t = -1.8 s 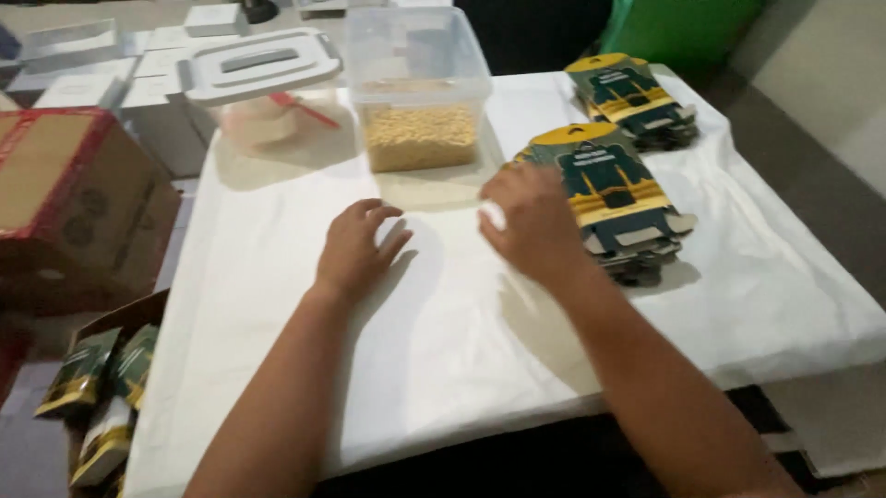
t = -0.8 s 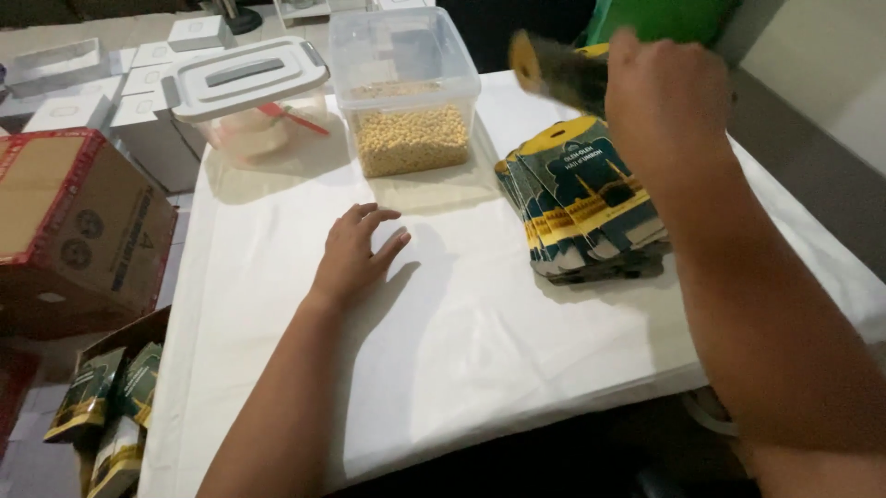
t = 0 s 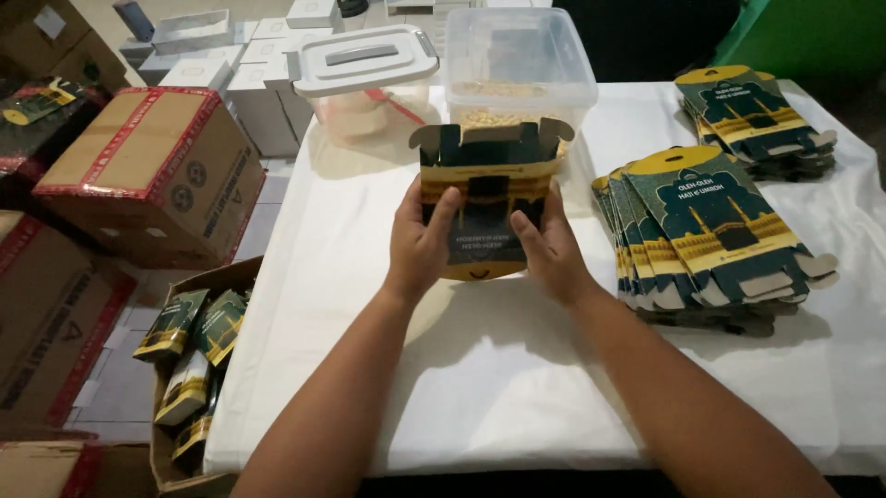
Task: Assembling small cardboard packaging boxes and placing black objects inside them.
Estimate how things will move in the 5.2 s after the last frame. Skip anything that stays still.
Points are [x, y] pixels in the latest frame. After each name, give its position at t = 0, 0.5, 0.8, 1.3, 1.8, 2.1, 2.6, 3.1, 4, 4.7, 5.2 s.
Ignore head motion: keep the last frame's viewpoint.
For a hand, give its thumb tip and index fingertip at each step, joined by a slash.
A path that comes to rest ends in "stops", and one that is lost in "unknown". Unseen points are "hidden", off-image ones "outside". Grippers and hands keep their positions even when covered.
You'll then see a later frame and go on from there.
green and yellow cardboard packaging box: [487, 205] [491, 208] [503, 210] [506, 216] [500, 214] [493, 206] [495, 199] [497, 206] [492, 207] [522, 197] [514, 197]
left hand: [456, 189]/[462, 182] [521, 278]/[449, 148] [514, 269]/[460, 160] [490, 241]/[493, 217] [467, 228]/[465, 213] [490, 210]/[463, 166] [517, 262]/[514, 214] [501, 248]/[493, 232] [455, 222]/[428, 153] [520, 255]/[525, 221] [511, 252]/[521, 235]
right hand: [498, 214]/[530, 164] [527, 251]/[516, 164] [520, 238]/[535, 198] [522, 229]/[524, 185] [540, 224]/[536, 200] [542, 231]/[535, 200] [516, 265]/[524, 216] [507, 250]/[515, 238] [501, 256]/[539, 228] [540, 248]/[524, 223] [527, 235]/[543, 225]

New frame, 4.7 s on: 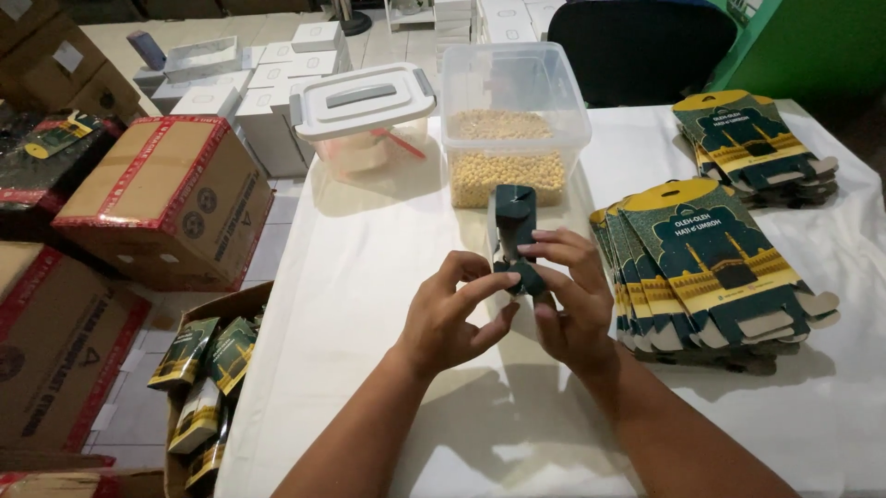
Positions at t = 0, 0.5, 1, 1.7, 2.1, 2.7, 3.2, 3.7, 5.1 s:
green and yellow cardboard packaging box: [514, 246] [505, 246] [502, 243] [503, 247] [506, 253] [506, 250] [503, 252] [493, 260] [491, 241]
left hand: [513, 302]/[515, 274] [504, 300]/[512, 288] [507, 297]/[499, 283] [484, 267]/[471, 240] [492, 275]/[498, 259] [506, 284]/[500, 252] [504, 284]/[502, 253] [495, 276]/[494, 254] [477, 264]/[464, 239]
right hand: [529, 303]/[515, 273] [517, 289]/[532, 278] [512, 290]/[511, 279] [546, 297]/[558, 244] [502, 276]/[519, 262] [506, 269]/[522, 278] [506, 269]/[523, 277] [522, 270]/[512, 246] [523, 262]/[534, 233]

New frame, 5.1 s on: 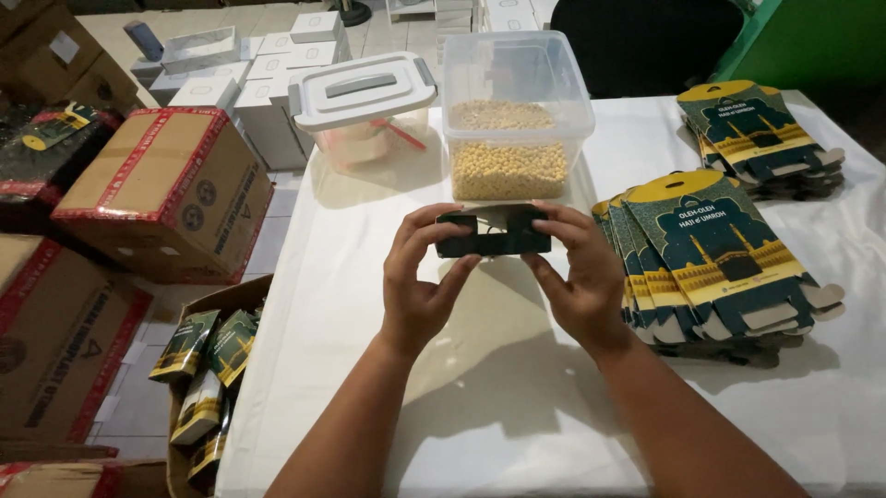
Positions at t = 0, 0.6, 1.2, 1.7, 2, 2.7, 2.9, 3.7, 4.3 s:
green and yellow cardboard packaging box: [493, 232] [485, 237] [500, 257] [508, 262] [509, 261] [509, 261] [508, 260] [505, 262] [496, 258]
left hand: [479, 255]/[466, 230] [466, 252]/[438, 211] [519, 316]/[489, 240] [518, 326]/[503, 273] [513, 322]/[500, 271] [510, 319]/[488, 266] [512, 320]/[489, 266] [497, 285]/[483, 238] [499, 308]/[475, 256]
right hand: [525, 254]/[537, 225] [512, 266]/[540, 228] [538, 336]/[519, 272] [517, 300]/[525, 236] [509, 281]/[531, 238] [527, 269]/[532, 242] [522, 270]/[531, 239] [510, 288]/[533, 224] [496, 299]/[522, 253]

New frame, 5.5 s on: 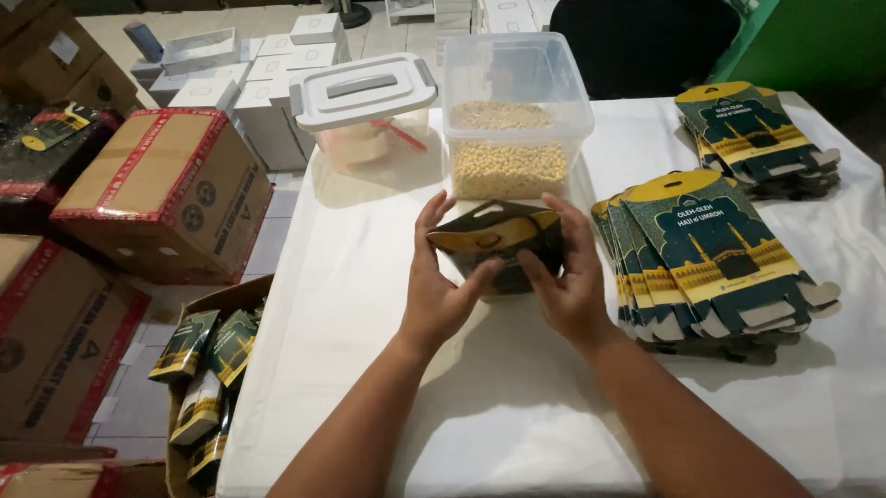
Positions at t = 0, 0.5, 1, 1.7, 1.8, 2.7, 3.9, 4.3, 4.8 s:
green and yellow cardboard packaging box: [498, 245] [486, 246] [478, 240] [494, 259] [493, 255] [489, 248] [485, 252] [477, 255] [478, 258]
left hand: [503, 263]/[437, 191] [510, 284]/[433, 193] [490, 274]/[426, 197] [494, 286]/[473, 206] [494, 283]/[462, 202] [470, 253]/[461, 215] [460, 256]/[441, 253] [472, 254]/[438, 267] [425, 231]/[441, 263]
right hand: [519, 255]/[548, 200] [507, 271]/[537, 209] [551, 233]/[552, 230] [540, 281]/[530, 253] [534, 277]/[534, 254] [505, 274]/[494, 253] [514, 261]/[528, 239] [491, 271]/[506, 236] [478, 278]/[468, 238]

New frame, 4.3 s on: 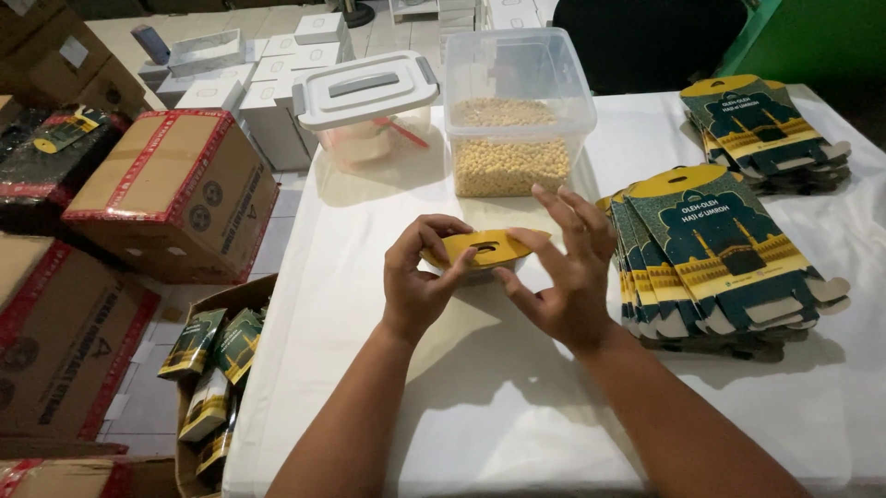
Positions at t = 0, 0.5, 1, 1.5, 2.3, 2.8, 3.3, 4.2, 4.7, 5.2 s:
green and yellow cardboard packaging box: [480, 252] [482, 255] [483, 248] [339, 224] [209, 382] hidden hidden hidden hidden hidden
green and yellow cardboard packaging box: [724, 241] [724, 241] [724, 241] [724, 241] [724, 241] [724, 241] [723, 255] [478, 253] [489, 222] [472, 227]
left hand: [475, 250]/[441, 264] [428, 228]/[444, 260] [431, 226]/[458, 199] [324, 271]/[279, 228] [184, 342]/[195, 322] [477, 253]/[474, 225] [493, 266]/[489, 245] [435, 233]/[451, 234] [460, 237]/[462, 220] [501, 300]/[446, 198]
right hand: [494, 267]/[510, 233] [481, 275]/[472, 235] [516, 246]/[518, 231] [474, 320]/[482, 221] [473, 329]/[464, 244] [510, 290]/[514, 253] [694, 252]/[717, 239] [504, 245]/[503, 246] [525, 235]/[519, 199] [501, 303]/[492, 202]

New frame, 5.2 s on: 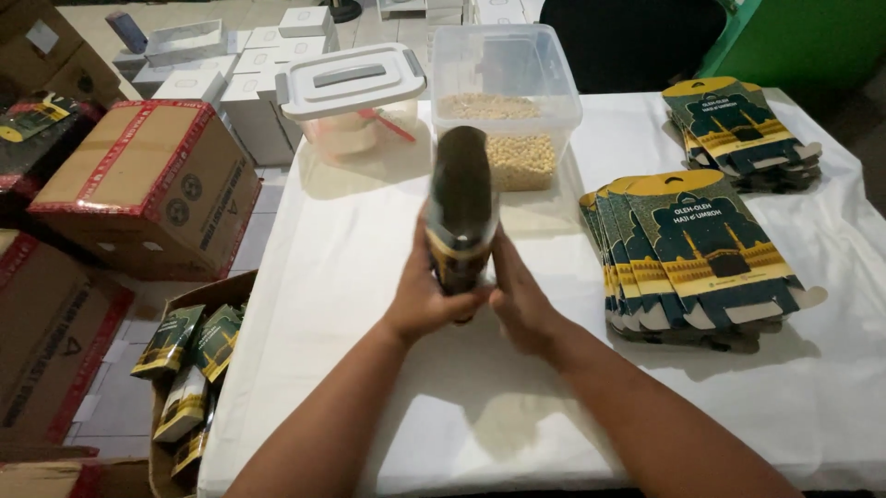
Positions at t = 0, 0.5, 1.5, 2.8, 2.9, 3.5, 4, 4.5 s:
green and yellow cardboard packaging box: [461, 221] [492, 236] [480, 246] [482, 247] [483, 247] [473, 247] [509, 232] [484, 237]
left hand: [488, 296]/[434, 194] [497, 292]/[422, 193] [454, 255]/[450, 230] [489, 301]/[478, 279] [487, 297]/[477, 276] [436, 262]/[402, 182] [505, 282]/[497, 243] [488, 284]/[489, 262]
right hand: [489, 298]/[480, 198] [513, 249]/[520, 215] [528, 262]/[504, 239] [492, 286]/[503, 275] [482, 283]/[482, 276] [480, 285]/[527, 261] [517, 255]/[510, 252] [506, 273]/[528, 251]

